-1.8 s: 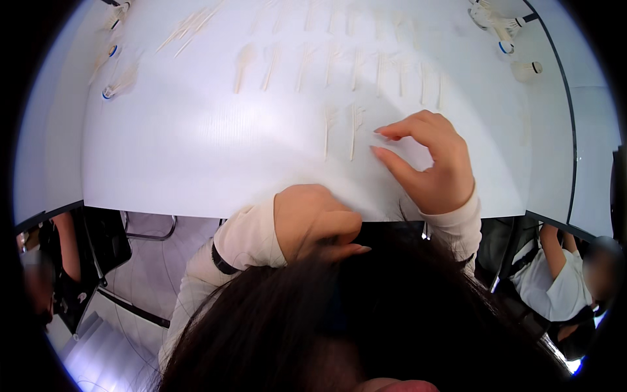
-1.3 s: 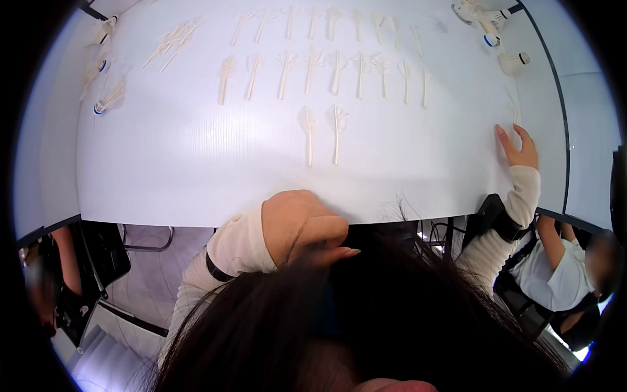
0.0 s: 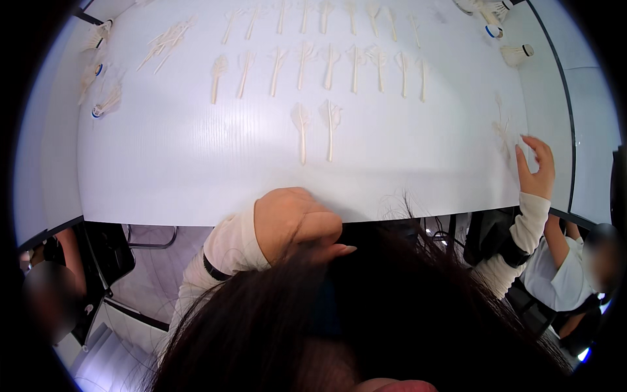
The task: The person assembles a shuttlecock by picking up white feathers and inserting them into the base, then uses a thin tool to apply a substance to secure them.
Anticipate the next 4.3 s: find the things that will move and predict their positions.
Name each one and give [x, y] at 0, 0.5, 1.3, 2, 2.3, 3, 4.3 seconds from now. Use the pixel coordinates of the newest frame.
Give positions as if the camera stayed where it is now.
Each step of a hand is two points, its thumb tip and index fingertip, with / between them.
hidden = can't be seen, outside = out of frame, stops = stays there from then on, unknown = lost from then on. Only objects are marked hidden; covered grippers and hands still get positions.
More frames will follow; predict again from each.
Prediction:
white feather: [504, 135] [501, 135] [457, 144] [404, 142] [403, 142] [373, 136] [356, 131]
right hand: [521, 148]/[525, 137] [507, 149]/[510, 146] [463, 152]/[468, 148] [432, 153]/[437, 139] [419, 159]/[417, 135] [390, 153]/[379, 127] [503, 128]/[508, 120]

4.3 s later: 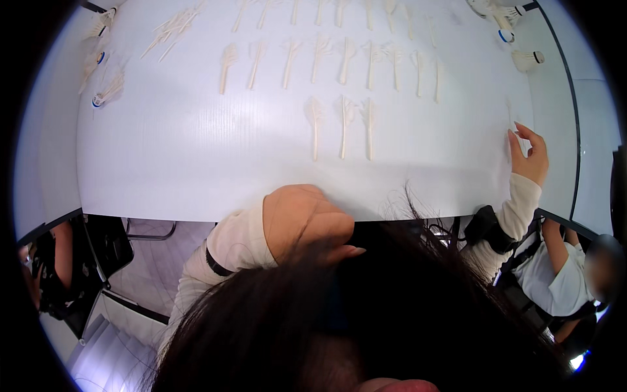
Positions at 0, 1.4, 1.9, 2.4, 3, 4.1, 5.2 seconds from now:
white feather: [509, 113] [451, 140] [410, 137] [400, 133] stops
white feather: hidden [506, 138] [506, 138] [506, 138] [507, 138] [464, 154] [432, 145]
right hand: [513, 135]/[518, 127] [456, 152]/[458, 147] [421, 147]/[422, 141] [411, 144]/[413, 137] [512, 152]/[517, 146] [477, 157]/[473, 153] [436, 154]/[445, 150]

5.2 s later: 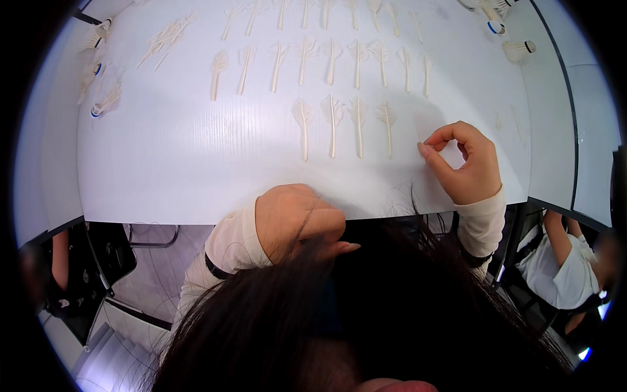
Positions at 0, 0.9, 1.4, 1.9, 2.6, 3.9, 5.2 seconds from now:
white feather: [422, 139] [408, 131] stops
white feather: [517, 125] [517, 125] [517, 125] [517, 125] [515, 128] [483, 175] [428, 131]
left hand: [345, 251]/[318, 240] [345, 253]/[320, 240] [344, 253]/[320, 239] [344, 251]/[318, 239] [342, 251]/[318, 240] [324, 252]/[321, 242] [326, 256]/[312, 239]
right hand: [428, 149]/[437, 144] [416, 143]/[428, 145] [416, 140]/[428, 142] [511, 138]/[517, 138] [516, 138]/[520, 136] [483, 180]/[488, 178] [437, 149]/[445, 137]

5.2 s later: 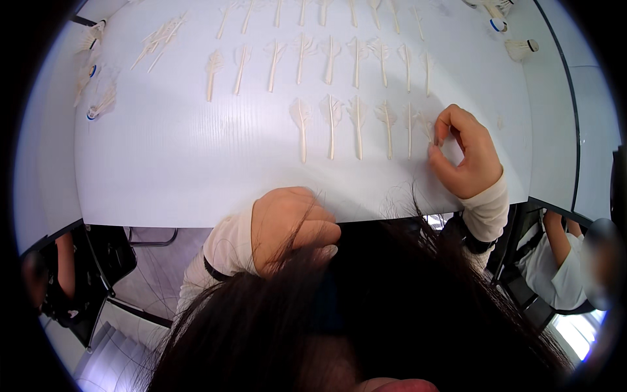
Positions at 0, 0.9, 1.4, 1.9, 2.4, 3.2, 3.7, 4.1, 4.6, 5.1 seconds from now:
white feather: hidden hidden hidden hidden [156, 107] [188, 143] [194, 137] [252, 144] [272, 118] [274, 127]
left hand: [327, 260]/[312, 242] [326, 255]/[315, 241] [326, 247]/[302, 239] [177, 84]/[156, 62] [175, 137]/[158, 120] [215, 154]/[186, 138] [217, 156]/[201, 155] [258, 165]/[254, 157] [274, 148]/[276, 138] [261, 145]/[260, 145]
right hand: [438, 150]/[446, 138] [436, 140]/[445, 134] [446, 130]/[457, 131] [446, 126]/[459, 131] [447, 126]/[460, 131] [445, 126]/[460, 131] [445, 127]/[460, 132] [445, 127]/[460, 133] [442, 129]/[456, 132] [512, 124]/[538, 100]

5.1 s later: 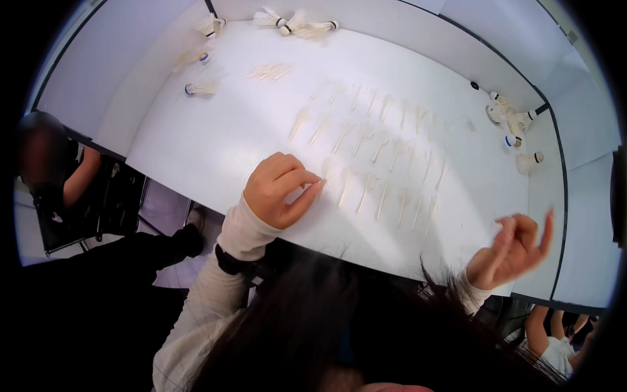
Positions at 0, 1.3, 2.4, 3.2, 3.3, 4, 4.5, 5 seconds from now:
shuttlecock with blue band: [201, 89] [201, 89] [201, 89] [196, 86] [182, 70] [287, 210] [288, 191] [292, 192]
left hand: [311, 183]/[312, 183] [323, 192]/[299, 203] [262, 159]/[250, 164] [189, 76]/[183, 79] [172, 69]/[168, 70] [282, 185]/[275, 190] [278, 173]/[272, 177] [281, 175]/[277, 175]
right hand: [489, 205]/[514, 189] [452, 210]/[448, 230] [450, 212]/[446, 233] [446, 214]/[444, 234] [450, 214]/[448, 234] [438, 226]/[440, 245] stops

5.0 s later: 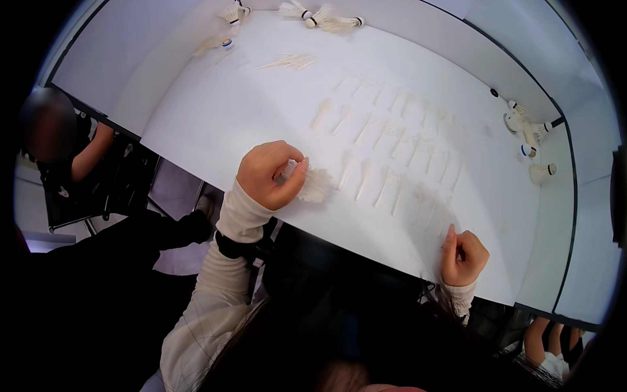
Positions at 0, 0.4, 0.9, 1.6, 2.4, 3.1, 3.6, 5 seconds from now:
shuttlecock with blue band: [311, 181] [312, 184] [314, 185] [315, 187] [283, 164] [411, 255] [408, 254] [396, 264]
left hand: [300, 164]/[296, 164] [302, 164]/[295, 166] [302, 163]/[295, 164] [304, 160]/[296, 163] [285, 150]/[281, 152] [395, 260]/[402, 219] [403, 254]/[406, 222] [390, 253]/[392, 235]
right hand: [451, 231]/[452, 250] [450, 229]/[452, 249] [477, 259]/[468, 258] unknown

